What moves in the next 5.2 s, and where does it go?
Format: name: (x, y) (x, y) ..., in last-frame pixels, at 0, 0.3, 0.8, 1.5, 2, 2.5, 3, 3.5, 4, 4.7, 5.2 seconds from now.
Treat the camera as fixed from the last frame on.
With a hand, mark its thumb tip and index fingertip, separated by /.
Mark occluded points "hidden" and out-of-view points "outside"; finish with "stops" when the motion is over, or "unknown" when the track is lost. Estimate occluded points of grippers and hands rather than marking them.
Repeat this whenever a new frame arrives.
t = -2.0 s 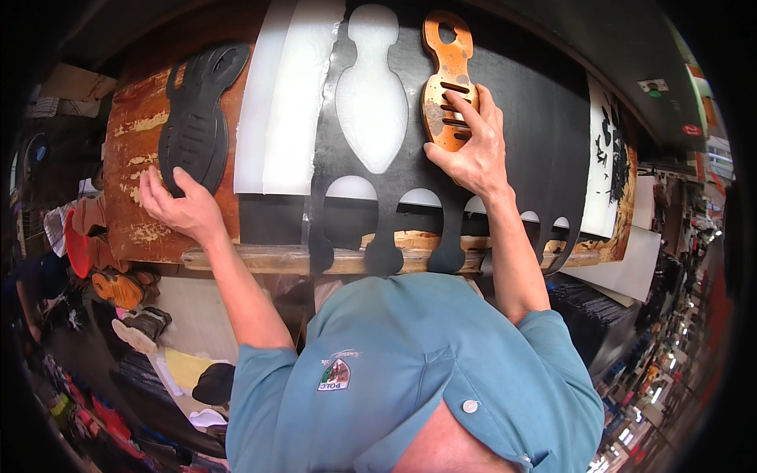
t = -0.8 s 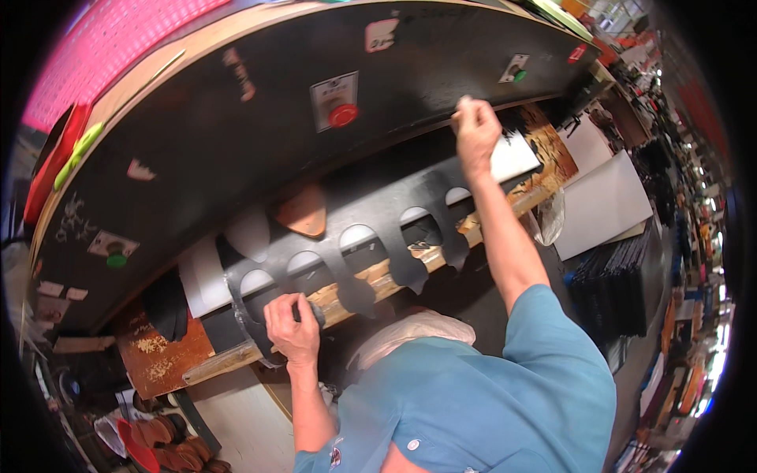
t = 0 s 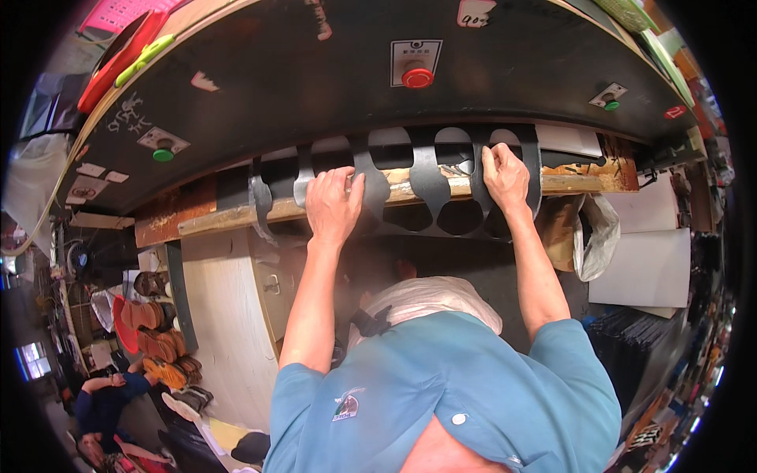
orange sole-shaped cutting die: (354, 101) (354, 101) (354, 101) (387, 213) (400, 215) (427, 195) (426, 207) (440, 248) stops
large black sheet with cutouts: (402, 154) (391, 154) (382, 203) (400, 267) (400, 267) (400, 267) (406, 279) (424, 278) (442, 309) (429, 307) (415, 365)
worn wooden sliding press table: (384, 180) (375, 184) (360, 242) (371, 296) (371, 296) (371, 296) (377, 293) (408, 274) (435, 294) (415, 297) (392, 353)
black slotted sole cutout: hidden hidden hidden (376, 187) (268, 219) (204, 244) (198, 261) stops
left hand: (359, 179)/(351, 173) (360, 180)/(351, 175) (355, 237)/(353, 227) (391, 277)/(370, 243) (252, 269)/(257, 269) (213, 279)/(199, 270) (369, 336)/(371, 333) (365, 322)/(365, 326) (352, 312)/(345, 310) (359, 313)/(343, 329) (381, 374)/(375, 382)
right hand: (485, 149)/(493, 159) (487, 152)/(493, 161) (424, 191)/(437, 169) (395, 262)/(401, 205) (420, 257)/(412, 206) (427, 258)/(435, 211) (426, 254)/(429, 210) (564, 215)/(556, 218) (568, 264)/(564, 271) (503, 289)/(506, 294) (495, 336)/(498, 323)

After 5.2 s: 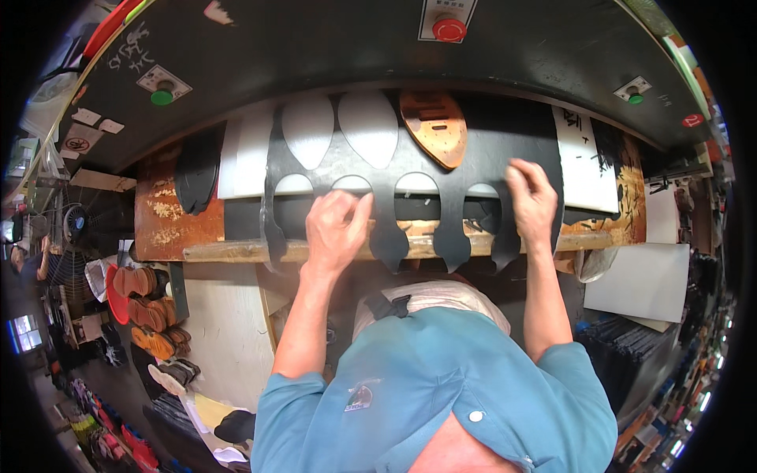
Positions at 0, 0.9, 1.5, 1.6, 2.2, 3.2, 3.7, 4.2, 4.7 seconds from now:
orange sole-shaped cutting die: (434, 122) (469, 176) (504, 179) (507, 179) (504, 179) hidden hidden (491, 268) (507, 319)
large black sheet with cutouts: (412, 160) (425, 247) (425, 247) (425, 247) (425, 247) (467, 322) (465, 317) (453, 347) (439, 406)
worn wooden sliding press table: (384, 201) (398, 276) (398, 276) (398, 276) (398, 276) (454, 283) (450, 277) (424, 321) (414, 373)
black slotted sole cutout: hidden (453, 193) (190, 218) (191, 216) (253, 400) stops
left hand: (368, 201)/(359, 209) (478, 249)/(470, 219) (183, 249)/(173, 249) (179, 251)/(168, 251) (359, 299)/(365, 298) (446, 305)/(443, 303) (440, 298)/(436, 293) (439, 361)/(435, 354) (467, 350)/(461, 331)
right hand: (507, 173)/(509, 166) (484, 220)/(479, 170) (502, 226)/(508, 180) (500, 227)/(510, 181) (491, 237)/(520, 200) (556, 264)/(556, 266) (554, 263)/(556, 261) (538, 314)/(551, 303) (496, 373)/(511, 330)

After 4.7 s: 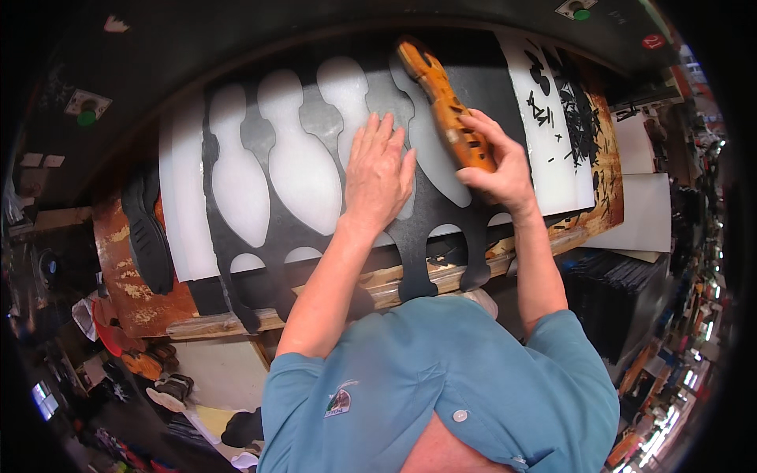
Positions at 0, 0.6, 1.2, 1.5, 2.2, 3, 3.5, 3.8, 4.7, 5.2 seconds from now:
orange sole-shaped cutting die: (450, 106) (479, 131) (493, 116) (500, 117) (494, 134) hidden hidden (494, 186) (534, 256) (610, 263)
large black sheet with cutouts: (361, 177) (361, 177) (361, 177) (361, 177) (405, 235) (399, 259) (390, 241) (396, 256) (396, 307) (396, 307)
worn wooden sliding press table: (361, 236) (361, 236) (361, 236) (361, 236) (388, 234) (397, 224) (390, 209) (382, 240) (384, 302) (384, 302)
black slotted sole cutout: hidden (385, 145) (141, 229) (140, 220) (218, 393) stops
black slotted sole cutout: hidden hidden hidden hidden hidden hidden hidden hidden (529, 300) (617, 310)
left hand: (413, 157)/(396, 127) (358, 189)/(353, 174) (139, 264)/(127, 260) (148, 255)/(135, 253) (389, 278)/(394, 275) (377, 264)/(368, 273) (383, 260)/(369, 276) (399, 311)/(391, 319) (474, 294)/(474, 272) (473, 290)/(473, 271)
right hand: (459, 174)/(459, 118) (511, 182)/(490, 136) (494, 180)/(501, 135) (502, 173)/(510, 126) (489, 172)/(517, 143) (529, 221)/(529, 228) (529, 217)/(528, 224) (532, 247)/(530, 254) (545, 325)/(539, 279) (622, 337)/(614, 291)

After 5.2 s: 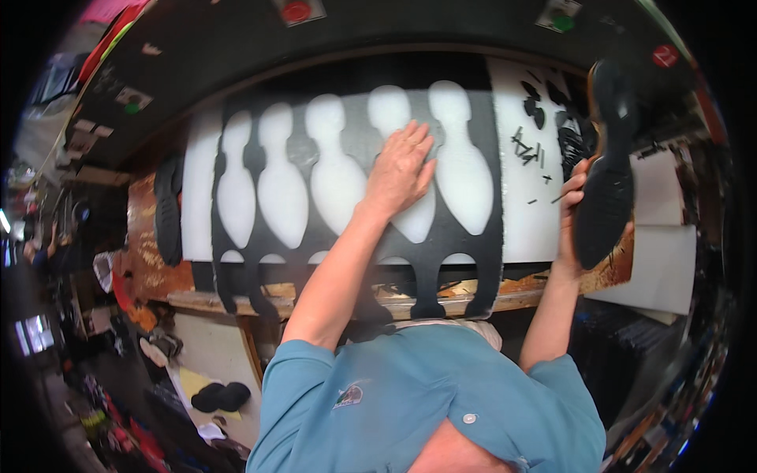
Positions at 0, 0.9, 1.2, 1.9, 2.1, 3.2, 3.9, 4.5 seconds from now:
orange sole-shaped cutting die: (596, 148) (564, 167) (518, 163) (466, 183) (469, 182) (483, 151) (485, 158) (461, 176)
black slotted sole cutout: (608, 171) (563, 174) (504, 168) (455, 190) (454, 201) (181, 212) stops
left hand: (430, 162)/(428, 138) (434, 160)/(432, 141) (516, 211)/(478, 151) (462, 214)/(474, 191) (438, 213)/(462, 202) (195, 180)/(196, 167) (375, 116)/(365, 112) (382, 286)/(375, 277)
right hand: (633, 234)/(601, 159) (588, 192)/(566, 167) (524, 200)/(520, 170) (456, 248)/(482, 186) (464, 247)/(475, 182) (454, 216)/(471, 167) (458, 208)/(477, 161) (425, 241)/(443, 186)

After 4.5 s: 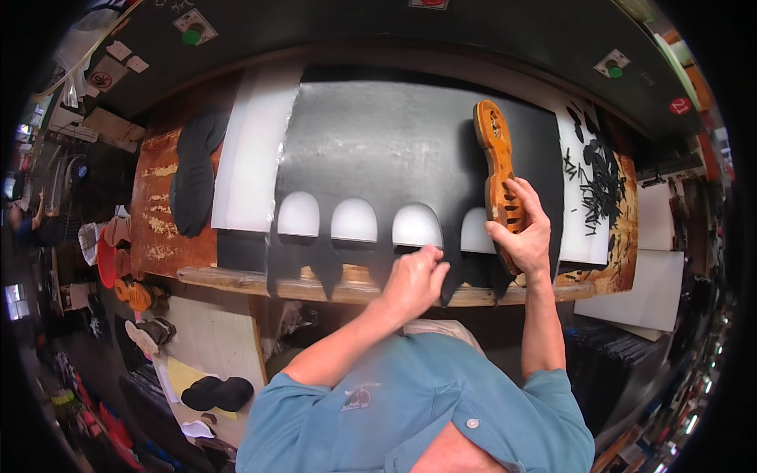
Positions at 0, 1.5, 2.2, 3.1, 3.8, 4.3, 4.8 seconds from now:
orange sole-shaped cutting die: (502, 177) (385, 152) (358, 161) (358, 161) (358, 161) (354, 210) (392, 246)
large black sheet with cutouts: (414, 166) (396, 187) (426, 207) (432, 230) (400, 246) (409, 328) (409, 328)
worn wooden sliding press table: (384, 219) (384, 219) (410, 235) (412, 251) (384, 280) (364, 354) (364, 354)
left hand: (445, 263)/(436, 256) (307, 143)/(303, 125) (357, 262)/(355, 267) (362, 241)/(349, 250) (368, 305)/(362, 312) (325, 303)/(308, 285) (406, 373)/(379, 321)
right hand: (490, 226)/(507, 183) (378, 201)/(383, 137) (415, 192)/(430, 158) (513, 241)/(516, 247) (532, 280)/(527, 278) (351, 322)/(347, 272) (383, 357)/(379, 300)

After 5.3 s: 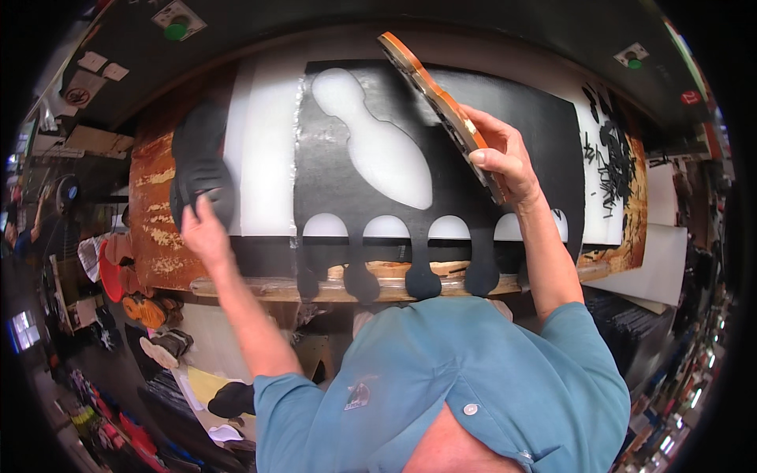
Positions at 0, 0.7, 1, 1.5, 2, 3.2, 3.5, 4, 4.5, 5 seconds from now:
orange sole-shaped cutting die: (445, 112) (439, 119) (439, 127) (469, 166) hidden (422, 215) (463, 251) (476, 275) (516, 254) (510, 240)
large black sheet with cutouts: (438, 166) (438, 166) (451, 182) (454, 192) (460, 182) (446, 284) stops
worn wooden sliding press table: (390, 219) (390, 219) (422, 211) (445, 230) (480, 217) (432, 332) stops
black slotted sole cutout: (203, 171) (190, 181) (190, 181) (190, 181) (190, 181) (190, 181) (190, 181) (190, 181) hidden hidden
black slotted sole cutout: hidden hidden hidden hidden hidden hidden (458, 308) (476, 335) (218, 290) (235, 319)
left hand: (200, 194)/(204, 193) (245, 198)/(232, 184) (425, 262)/(428, 264) (407, 246)/(404, 250) (455, 238)/(456, 229) (385, 238)/(378, 215) (402, 259)/(380, 235) (454, 322)/(449, 285) (209, 302)/(185, 293) (310, 296)/(293, 276)
right hand: (474, 159)/(452, 113) (463, 179)/(453, 135) (452, 165)/(457, 121) (658, 156)/(648, 156) (559, 205)/(563, 218) (448, 279)/(440, 230) (494, 317)/(481, 257) (496, 330)/(482, 278) (524, 319)/(529, 273) (523, 297)/(546, 259)

